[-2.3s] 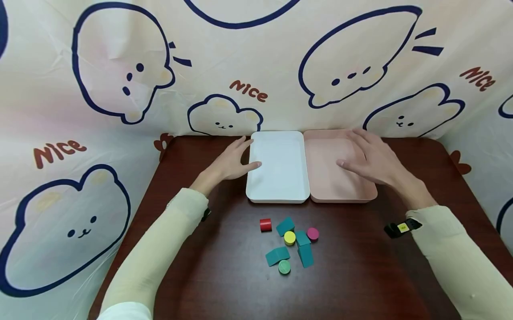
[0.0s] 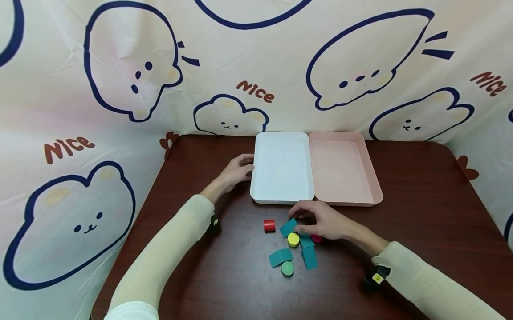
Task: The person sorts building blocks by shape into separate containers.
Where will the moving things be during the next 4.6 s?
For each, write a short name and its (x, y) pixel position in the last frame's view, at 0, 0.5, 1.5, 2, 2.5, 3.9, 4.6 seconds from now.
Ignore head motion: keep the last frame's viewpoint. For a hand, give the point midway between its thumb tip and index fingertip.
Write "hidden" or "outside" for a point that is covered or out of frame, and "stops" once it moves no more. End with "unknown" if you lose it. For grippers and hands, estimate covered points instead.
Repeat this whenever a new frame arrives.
teal paper piece: (289, 228) (289, 228) (289, 228) (290, 228) (290, 227) (290, 218) (286, 195)
right hand: (287, 223) (287, 225) (288, 225) (288, 225) (288, 225) (288, 216) (285, 193)

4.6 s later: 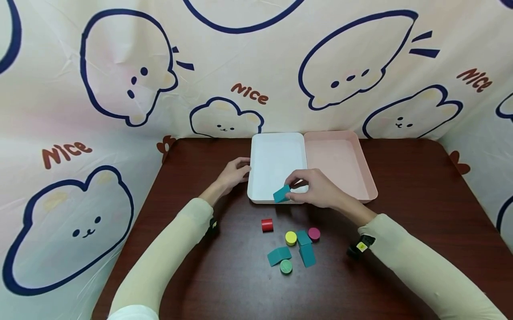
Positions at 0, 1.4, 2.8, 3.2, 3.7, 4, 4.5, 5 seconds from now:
teal paper piece: (281, 194) (283, 181) (284, 187) stops
right hand: (280, 192) (281, 179) (281, 181) (281, 181) (282, 180) (284, 180) (286, 181) (288, 186)

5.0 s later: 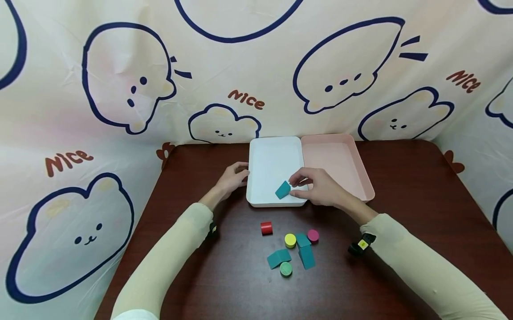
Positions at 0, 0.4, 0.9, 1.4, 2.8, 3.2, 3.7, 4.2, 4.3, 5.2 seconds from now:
right hand: (285, 188) (288, 196) (291, 209) (295, 220) (301, 235) (301, 235) (302, 236) (303, 240) (303, 240) (298, 241)

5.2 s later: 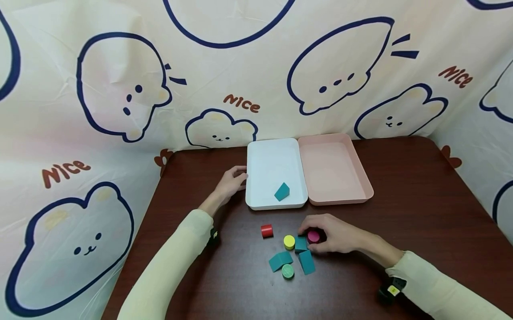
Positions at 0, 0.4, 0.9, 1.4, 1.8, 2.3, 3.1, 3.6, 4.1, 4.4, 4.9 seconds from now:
folded teal paper piece: (301, 244) (299, 246) (296, 246) (297, 246) (298, 244) (299, 236) (293, 211) (292, 192) (292, 182) (292, 177) (293, 172)
right hand: (298, 242) (292, 246) (290, 247) (290, 248) (291, 246) (293, 238) (288, 213) (288, 194) (288, 184) (287, 179) (288, 174)

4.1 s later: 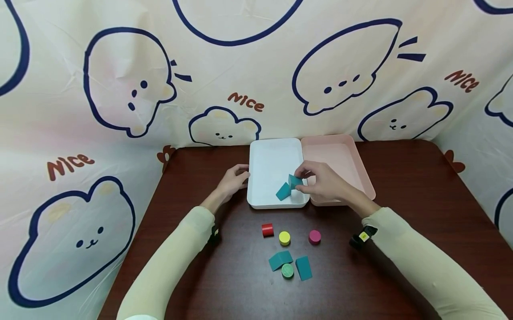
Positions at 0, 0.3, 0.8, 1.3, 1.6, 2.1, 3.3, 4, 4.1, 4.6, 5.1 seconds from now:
right hand: (290, 184) (290, 179) (290, 174) (289, 172) (289, 172) (289, 172) (288, 174) (287, 181) (287, 183) (289, 195) (290, 213)

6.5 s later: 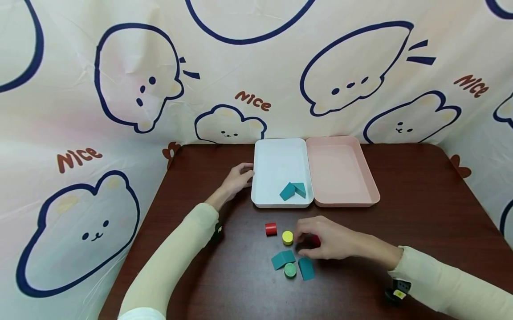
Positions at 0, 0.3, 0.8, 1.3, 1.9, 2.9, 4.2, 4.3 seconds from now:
teal paper rectangle: (306, 268) (306, 268) (306, 269) (304, 267) (304, 260) (303, 258) (299, 243) (299, 239)
right hand: (292, 250) (292, 256) (295, 261) (295, 259) (294, 252) (296, 256) (294, 243) (294, 238)

